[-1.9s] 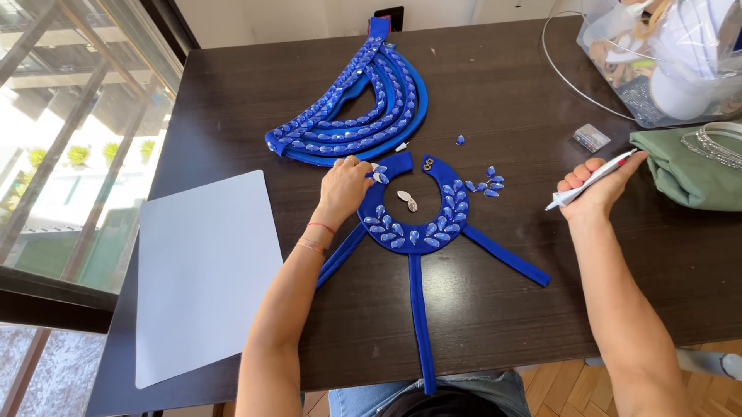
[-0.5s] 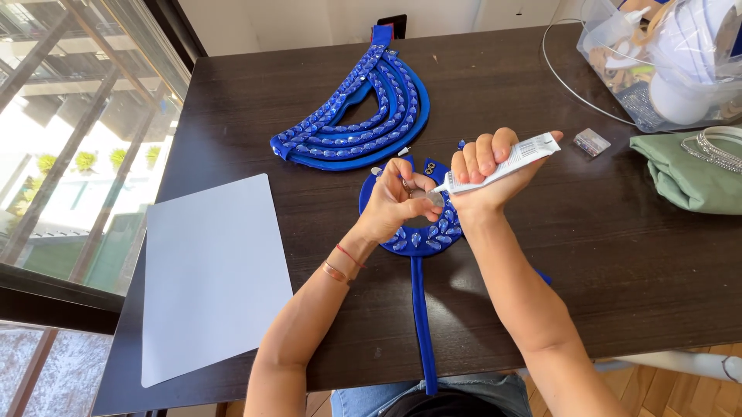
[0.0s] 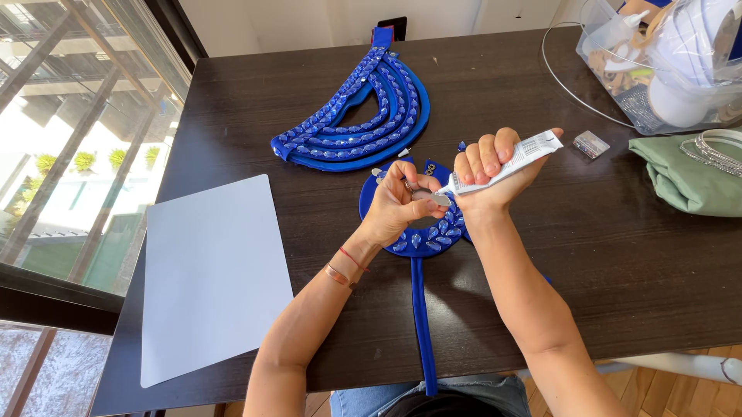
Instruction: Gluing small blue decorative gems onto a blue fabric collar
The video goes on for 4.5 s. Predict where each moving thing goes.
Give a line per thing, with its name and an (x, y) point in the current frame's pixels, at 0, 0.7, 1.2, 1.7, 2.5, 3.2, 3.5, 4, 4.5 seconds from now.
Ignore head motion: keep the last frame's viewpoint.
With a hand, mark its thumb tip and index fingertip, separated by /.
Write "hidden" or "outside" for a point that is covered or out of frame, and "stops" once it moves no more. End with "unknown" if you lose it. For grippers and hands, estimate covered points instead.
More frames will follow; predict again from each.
white glue tube: (506, 164) (502, 170) (508, 169) (507, 170) (536, 186) (550, 194) stops
blue teardrop gem: (441, 199) (438, 196) (437, 199) (433, 196) (414, 192) (413, 195) (411, 198) (390, 203) (373, 207)
left hand: (435, 205)/(415, 178) (437, 206)/(411, 179) (436, 209)/(412, 182) (432, 205)/(407, 180) (416, 196)/(389, 177) (421, 205)/(393, 183) (405, 195)/(412, 190) (405, 195)/(401, 198) (367, 212)/(367, 201)
right hand: (556, 138)/(506, 163) (555, 139)/(499, 171) (565, 141)/(504, 173) (564, 141)/(505, 174) (523, 171)/(534, 148) (417, 206)/(432, 168) (420, 198)/(428, 172) (416, 201)/(413, 181) (414, 185)/(423, 174)

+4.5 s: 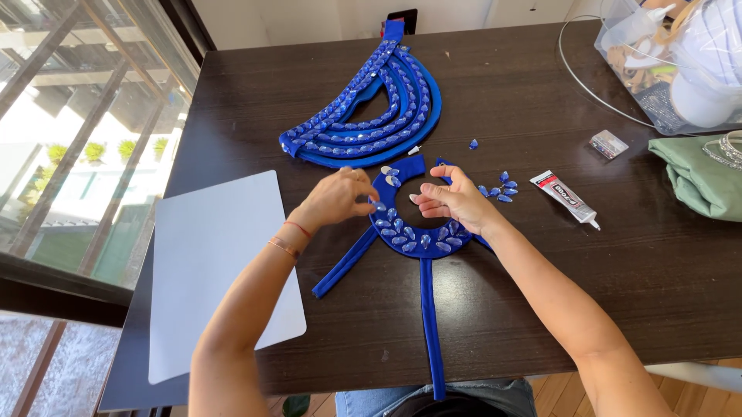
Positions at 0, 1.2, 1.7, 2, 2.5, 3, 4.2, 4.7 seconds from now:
white glue tube: (565, 198) (565, 198) (565, 198) (565, 198) (565, 198) (565, 198) (563, 135) (523, 160)
blue teardrop gem: (394, 181) (394, 181) (394, 181) (394, 181) (398, 177) (401, 160) (388, 149) (440, 186)
left hand: (373, 211)/(373, 200) (354, 202)/(362, 196) (365, 183)/(373, 179) (383, 180)/(391, 173) (374, 172)/(369, 155) (404, 165)/(400, 144) (391, 158)/(390, 145) (445, 194)/(442, 178)
right hand: (422, 185)/(431, 173) (402, 210)/(379, 204) (396, 217)/(379, 216) (405, 201)/(388, 194) (398, 185)/(397, 171) (409, 162)/(417, 142) (565, 141)/(564, 125) (582, 126)/(530, 152)

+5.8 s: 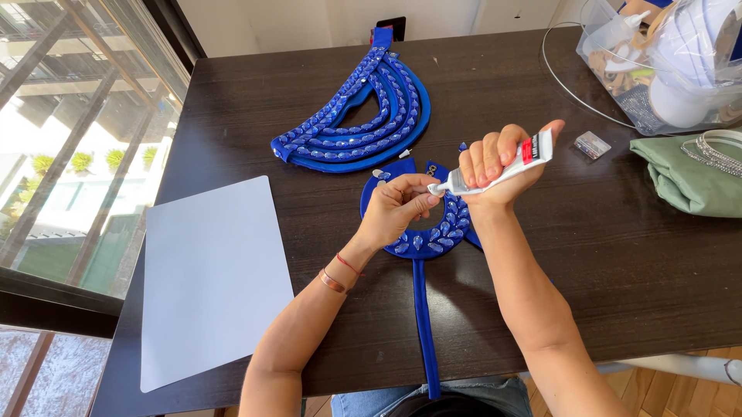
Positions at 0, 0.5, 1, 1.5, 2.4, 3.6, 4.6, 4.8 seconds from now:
white glue tube: (501, 166) (506, 165) (517, 159) (544, 187) stops
blue teardrop gem: (436, 190) (432, 187) (419, 175) (421, 172) (415, 168) (401, 164) (379, 185) (381, 202)
left hand: (440, 199)/(438, 183) (435, 196)/(432, 181) (422, 180)/(419, 167) (420, 178)/(419, 168) (412, 170)/(412, 158) (394, 173)/(399, 172) (355, 200)/(344, 175) (350, 223)/(349, 202)
right hand: (562, 134)/(506, 164) (568, 132)/(512, 163) (520, 123)/(522, 139) (438, 191)/(462, 152) (423, 172)/(443, 154) (408, 162)/(423, 150) (388, 188)/(388, 179) (387, 204)/(384, 198)

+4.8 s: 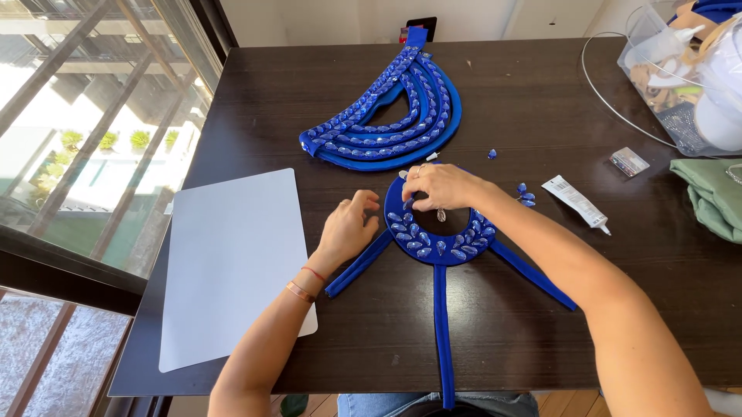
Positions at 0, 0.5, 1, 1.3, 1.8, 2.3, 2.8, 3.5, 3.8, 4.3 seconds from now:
blue teardrop gem: (403, 174) (403, 174) (403, 174) (403, 174) (403, 174) (403, 174) (406, 169) (387, 167) (416, 184) (414, 146)
left hand: (374, 223)/(375, 201) (375, 226)/(377, 206) (374, 225)/(377, 207) (373, 224)/(377, 207) (374, 224)/(377, 208) (374, 223)/(378, 207) (374, 214)/(367, 195) (387, 192)/(383, 168) (430, 196)/(428, 171) (420, 157)/(413, 138)
right hand: (413, 206)/(410, 200) (410, 211)/(404, 205) (412, 206)/(400, 197) (402, 193)/(401, 191) (399, 212)/(405, 207) (403, 201)/(403, 190) (402, 172)/(400, 167) (388, 174)/(389, 162) (422, 184)/(436, 160) (566, 204)/(568, 193)

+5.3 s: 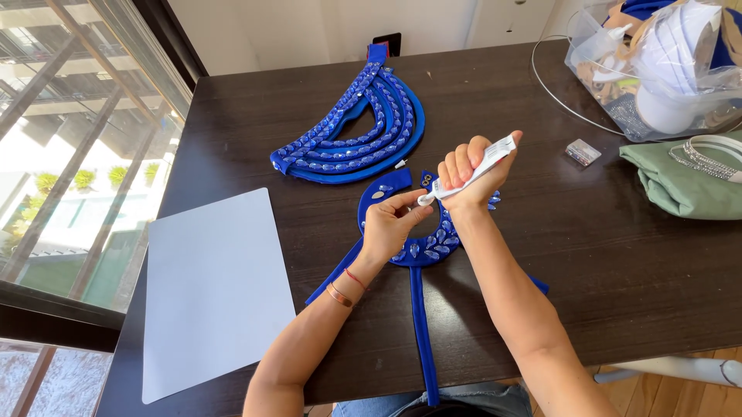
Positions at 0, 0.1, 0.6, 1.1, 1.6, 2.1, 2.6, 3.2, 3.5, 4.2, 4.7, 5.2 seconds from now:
white glue tube: (473, 170) (470, 170) (468, 170) (473, 168) (480, 165) (538, 184) (551, 192) stops
blue teardrop gem: (424, 200) (424, 199) (424, 199) (425, 198) (421, 196) (431, 211) (435, 210) (434, 214) (435, 209) (394, 203) (366, 199) (369, 219)
left hand: (432, 209)/(423, 193) (432, 208)/(422, 193) (430, 208)/(421, 193) (429, 206)/(420, 192) (431, 204)/(422, 190) (437, 222)/(428, 206) (446, 218)/(436, 201) (448, 222)/(438, 204) (441, 232)/(433, 204) (431, 206)/(433, 208) (361, 202)/(365, 192) (363, 224)/(369, 212)
right hand: (523, 140)/(476, 167) (522, 141)/(475, 168) (514, 137)/(470, 170) (524, 135)/(477, 166) (529, 135)/(481, 162) (530, 168)/(540, 173) (443, 218)/(453, 175) (440, 217)/(452, 175) (441, 212)/(456, 179) (443, 203)/(446, 183) (429, 191)/(438, 170) (403, 211)/(387, 197)

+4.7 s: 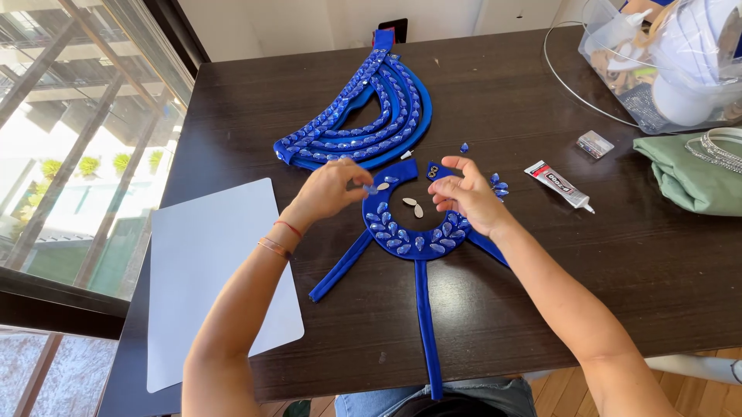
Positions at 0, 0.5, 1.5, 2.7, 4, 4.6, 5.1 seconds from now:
white glue tube: (559, 185) (559, 185) (559, 185) (559, 185) (517, 154) stops
blue teardrop gem: (370, 191) (373, 211) (372, 211) (376, 211) hidden hidden hidden
small blue teardrop gem: (391, 180) (391, 180) (391, 180) hidden (448, 179) stops
left hand: (365, 195)/(369, 184) (367, 216)/(373, 204) (363, 214)/(371, 200) (389, 179)/(390, 177) (438, 176)/(444, 171) (443, 180)/(451, 175) (445, 177)/(452, 172)
right hand: (435, 184)/(445, 162) (408, 204)/(392, 189) (392, 212)/(371, 212) (500, 170)/(495, 150) (587, 130)/(528, 146) (572, 132)/(515, 155) (577, 131)/(520, 152)

